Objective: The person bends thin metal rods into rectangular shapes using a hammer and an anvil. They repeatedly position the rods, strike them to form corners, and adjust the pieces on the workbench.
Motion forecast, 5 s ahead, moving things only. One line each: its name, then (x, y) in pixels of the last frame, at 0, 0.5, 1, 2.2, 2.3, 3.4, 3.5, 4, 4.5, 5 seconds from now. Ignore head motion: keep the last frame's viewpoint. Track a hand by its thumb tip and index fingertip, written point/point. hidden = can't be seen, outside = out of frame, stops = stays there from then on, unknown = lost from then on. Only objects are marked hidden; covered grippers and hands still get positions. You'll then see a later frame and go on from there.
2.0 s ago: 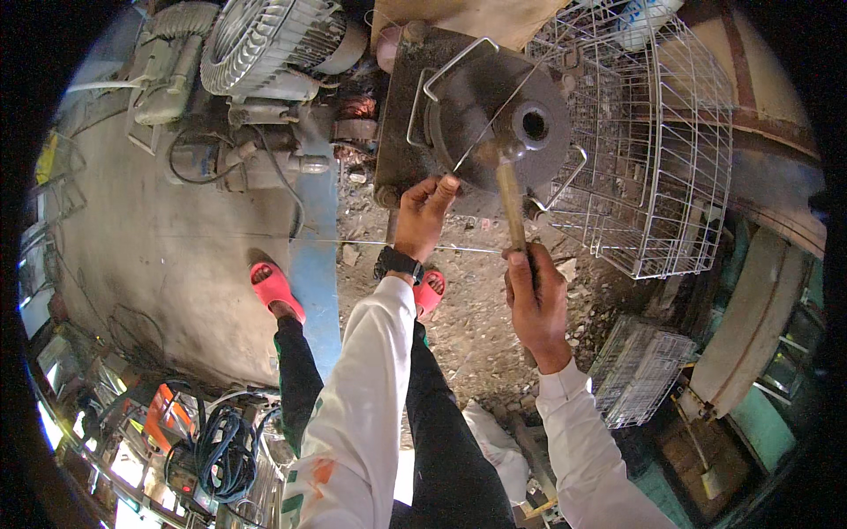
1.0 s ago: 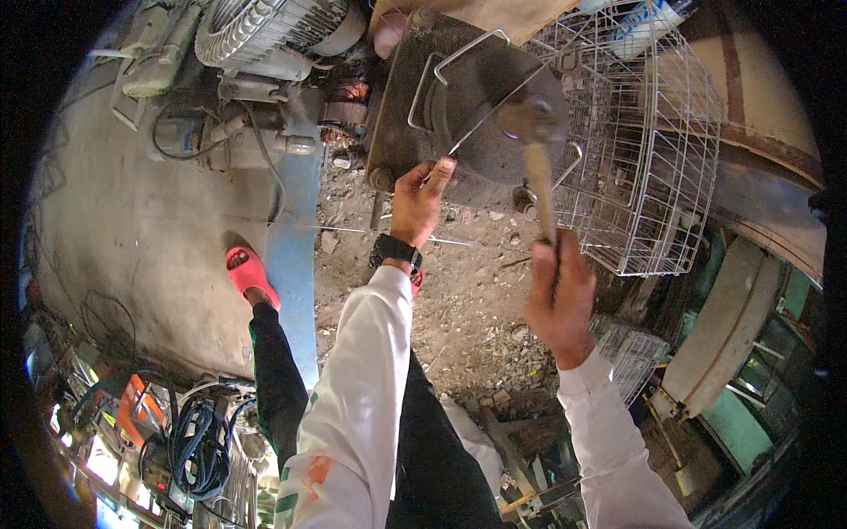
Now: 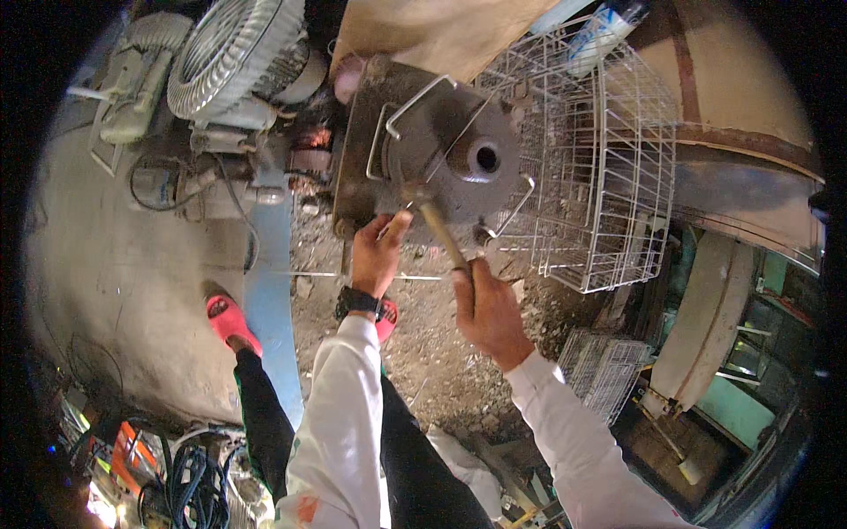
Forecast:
wooden-handled ball-peen hammer: (449, 243) (453, 240) (507, 238) (508, 243) (473, 231) (490, 241) (456, 222) (490, 231) (463, 221) (474, 211)
long thin metal rod: (430, 176) (418, 186) (415, 180) (410, 175) (415, 175) (409, 186) (410, 190) (400, 193) (406, 195) (398, 202)
left hand: (408, 213)/(407, 223) (405, 207)/(399, 223) (400, 209)/(391, 223) (398, 191)/(389, 204) (396, 191)/(389, 205) (401, 200)/(393, 212) (403, 201)/(397, 214) (393, 201)/(385, 216) (401, 203)/(395, 217) (392, 210)/(387, 224)
right hand: (455, 276)/(467, 273) (456, 273)/(467, 274) (487, 267)/(490, 265) (478, 271)/(482, 270) (462, 261)/(470, 263) (465, 270)/(472, 271) (457, 259)/(466, 259) (472, 264)/(478, 270) (461, 252)/(471, 255) (465, 242)/(474, 246)

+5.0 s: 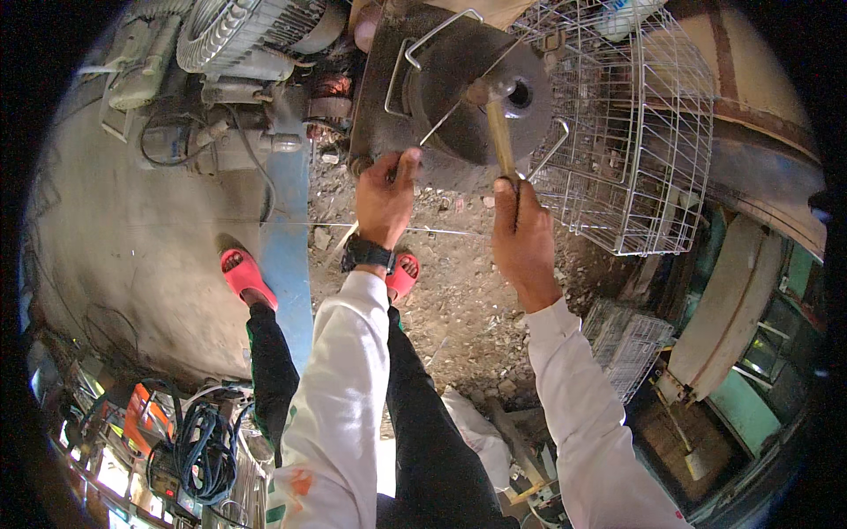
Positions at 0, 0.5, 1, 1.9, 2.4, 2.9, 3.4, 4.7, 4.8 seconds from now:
wooden-handled ball-peen hammer: (504, 153) (498, 157) (502, 161) (535, 189) (476, 174) (492, 172) (486, 171) (473, 147) (487, 158)
long thin metal rod: (422, 143) (417, 142) (405, 141) (395, 151) (401, 155) (385, 164) (388, 162) (376, 148) (383, 145)
left hand: (415, 150)/(410, 167) (416, 141)/(411, 164) (403, 145)/(398, 162) (397, 149)/(388, 171) (405, 149)/(395, 167) (397, 151)/(389, 167) (401, 151)/(392, 166) (393, 133)/(383, 155) (400, 134)/(388, 149)
right hand: (494, 186)/(503, 191) (492, 194)/(503, 196) (491, 193)/(501, 206) (504, 215)/(509, 222) (471, 210)/(486, 216) (474, 208)/(489, 216) (470, 202)/(483, 209) (462, 186)/(477, 196) (464, 189)/(478, 201)

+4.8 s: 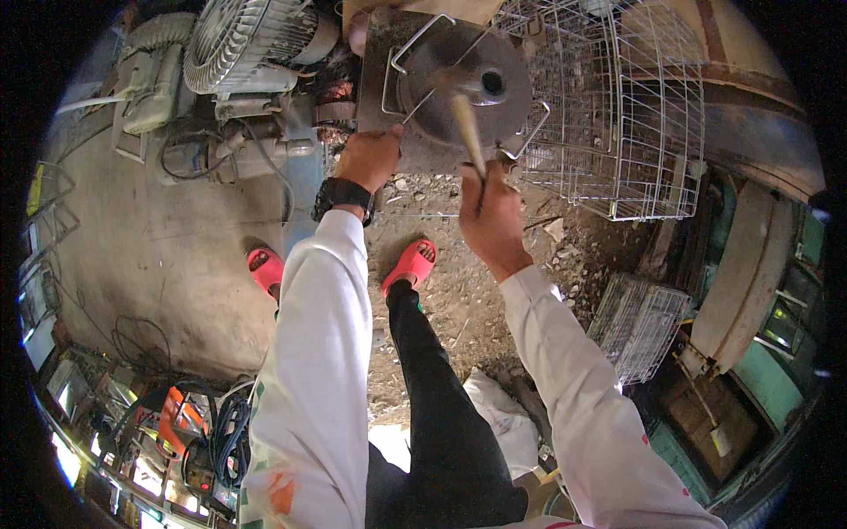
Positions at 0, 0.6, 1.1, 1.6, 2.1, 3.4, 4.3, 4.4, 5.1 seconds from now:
wooden-handled ball-peen hammer: (472, 143) (495, 111) (490, 135) (535, 163) (399, 288) (170, 507) hidden hidden hidden
long thin metal rod: (384, 143) (374, 138) (354, 160) (259, 218) (132, 436) outside outside outside outside
left hand: (397, 131)/(389, 146) (387, 130)/(383, 135) (365, 144)/(354, 158) (226, 300)/(232, 306) (169, 506)/(182, 502) outside outside outside outside
right hand: (455, 172)/(470, 182) (478, 140)/(487, 160) (483, 166)/(487, 179) (528, 195)/(518, 212) (418, 261)/(464, 239) (164, 507)/(160, 502) outside outside outside

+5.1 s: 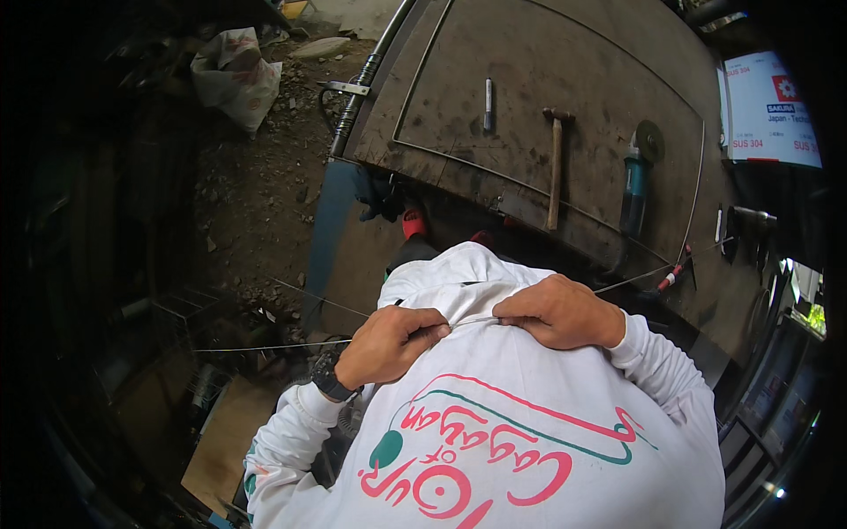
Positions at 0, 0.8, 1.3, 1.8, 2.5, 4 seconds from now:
long thin metal rod: (470, 321) (464, 229) (473, 171) (456, 174) (451, 163) (441, 161)
left hand: (442, 334)/(445, 331) (426, 252)/(424, 248) (419, 182)/(405, 171) (431, 187)/(423, 175) (425, 169)/(416, 166) (384, 172)/(387, 161)
right hand: (512, 323)/(502, 321) (517, 238)/(513, 228) (543, 186)/(556, 181) (475, 183)/(495, 177) (464, 166)/(495, 175) (507, 166)/(510, 156)

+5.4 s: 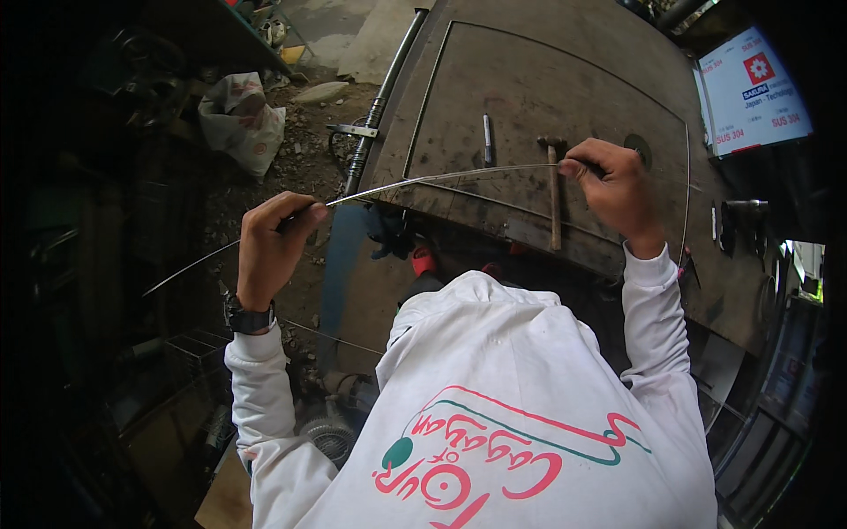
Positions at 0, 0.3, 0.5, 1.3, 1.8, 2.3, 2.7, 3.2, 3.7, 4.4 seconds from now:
wooden-handled ball-peen hammer: (555, 192) (555, 192) (555, 192) (558, 186) (594, 190) (488, 171) (506, 209) (487, 251) (503, 185) (461, 159)
long thin metal rod: (439, 176) (432, 183) (431, 187) (377, 113) (377, 129) (377, 131) (345, 82) (428, 1) outside outside
left hand: (319, 210)/(315, 206) (311, 216)/(307, 211) (312, 225)/(308, 218) (349, 216)/(353, 221) (349, 217)/(353, 222) (346, 224)/(350, 229) (311, 185)/(314, 191) (317, 112)/(321, 118) (332, 47)/(345, 55) outside
right hand: (562, 164)/(568, 160) (563, 169)/(566, 162) (564, 170)/(567, 163) (544, 185)/(562, 168) (577, 202)/(591, 203) (467, 188)/(477, 185) (485, 215)/(494, 215) (481, 252)/(493, 260) (483, 184)/(501, 183) (393, 138)/(403, 135)

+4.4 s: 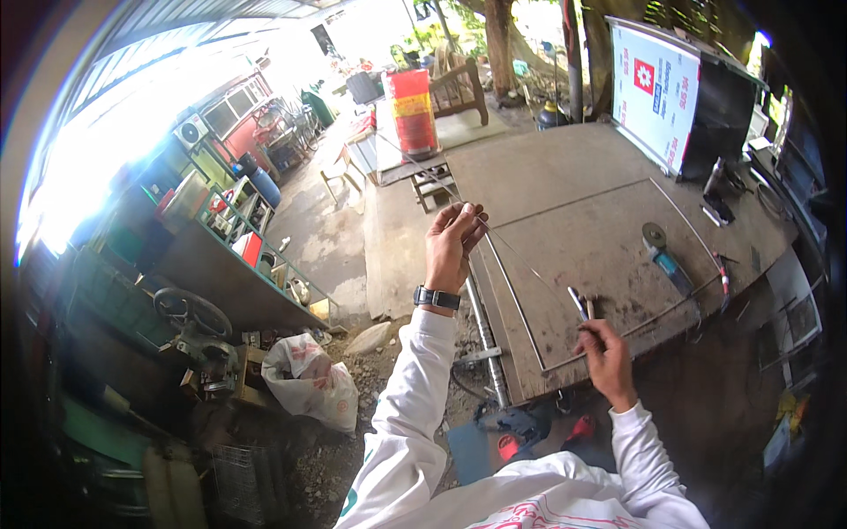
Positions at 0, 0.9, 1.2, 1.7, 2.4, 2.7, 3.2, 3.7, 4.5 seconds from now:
long thin metal rod: (470, 212) (622, 334) (625, 350) (605, 366) (586, 380) (582, 370) (577, 376) (574, 377) (579, 366)
left hand: (467, 208)/(466, 205) (586, 324)/(590, 316) (604, 348)/(610, 342) (588, 367)/(595, 360) (563, 381)/(572, 379) (565, 374)/(570, 371) (561, 377)/(561, 374) (562, 374)/(562, 370) (513, 359)/(513, 352)
right hand: (584, 334)/(582, 330) (670, 361)/(675, 358) (642, 360)/(650, 354) (620, 374)/(621, 367) (604, 387)/(604, 381) (595, 375)/(600, 373) (592, 382)/(603, 384) (591, 380)/(601, 379) (636, 374)/(643, 372)

